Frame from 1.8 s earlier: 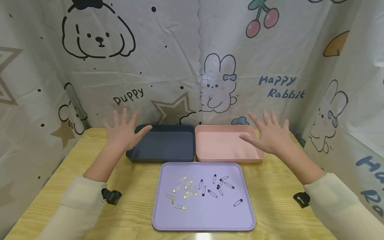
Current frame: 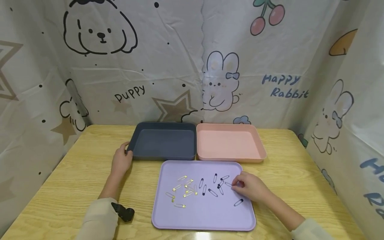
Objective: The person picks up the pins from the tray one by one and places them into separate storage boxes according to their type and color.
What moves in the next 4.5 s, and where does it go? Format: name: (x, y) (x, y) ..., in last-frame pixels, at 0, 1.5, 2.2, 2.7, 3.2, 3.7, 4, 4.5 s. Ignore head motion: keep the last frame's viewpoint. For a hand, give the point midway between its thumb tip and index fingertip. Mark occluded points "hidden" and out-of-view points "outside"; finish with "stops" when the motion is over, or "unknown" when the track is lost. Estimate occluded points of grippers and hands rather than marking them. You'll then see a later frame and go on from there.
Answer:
black safety pin: (229, 185) (196, 155) (178, 146) (172, 149) (170, 153) stops
right hand: (231, 185) (202, 155) (181, 147) (175, 149) (173, 152) (171, 152) (172, 150) (173, 147)

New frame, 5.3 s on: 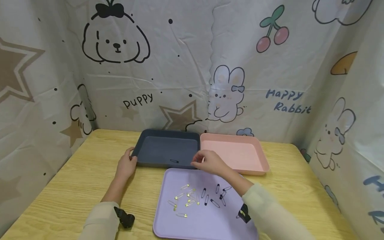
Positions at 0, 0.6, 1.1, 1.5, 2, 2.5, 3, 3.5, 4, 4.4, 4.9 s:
black safety pin: (239, 215) (239, 215) (239, 215) (239, 215) (241, 214) (239, 213) (234, 203) (225, 188) (215, 174) (206, 167) (197, 160)
right hand: (193, 163) (214, 173) (231, 190) (243, 207) (242, 209) (241, 209) (238, 202) (229, 187) (219, 174) (211, 167) (202, 161)

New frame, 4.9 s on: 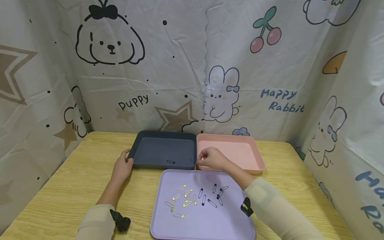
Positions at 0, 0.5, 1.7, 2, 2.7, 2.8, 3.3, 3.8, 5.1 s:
black safety pin: (194, 161) (183, 156) (170, 158) stops
right hand: (199, 161) (189, 157) (175, 158) (175, 159) (177, 154) (178, 153) (182, 154) (190, 157) (219, 175)

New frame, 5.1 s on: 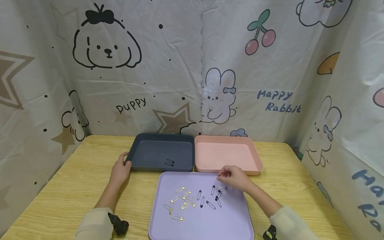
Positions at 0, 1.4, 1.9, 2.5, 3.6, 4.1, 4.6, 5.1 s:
black safety pin: (223, 189) (220, 187) (219, 181) (211, 170) (191, 156) (183, 152) (178, 152) (171, 154)
right hand: (217, 176) (223, 185) (223, 181) (216, 171) (196, 157) (187, 154) (182, 154) (176, 154)

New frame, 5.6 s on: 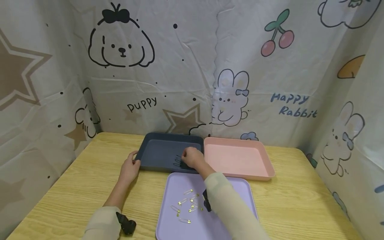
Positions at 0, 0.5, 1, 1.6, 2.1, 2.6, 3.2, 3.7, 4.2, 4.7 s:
black safety pin: (228, 207) (228, 207) (228, 207) (228, 207) (228, 207) (228, 207) (228, 207) (227, 205) (227, 195) (213, 174)
right hand: (184, 158) (183, 159) (184, 156) (186, 155) (190, 157) (204, 165) (225, 192) (229, 205) (230, 196) (216, 176)

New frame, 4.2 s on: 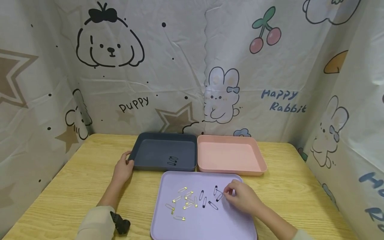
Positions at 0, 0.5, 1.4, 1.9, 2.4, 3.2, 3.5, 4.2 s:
black safety pin: (220, 191) (206, 171) (166, 157) (163, 156) (161, 157) (163, 160) stops
right hand: (223, 192) (209, 173) (171, 158) (167, 158) (165, 158) (168, 154) (171, 153) (193, 163)

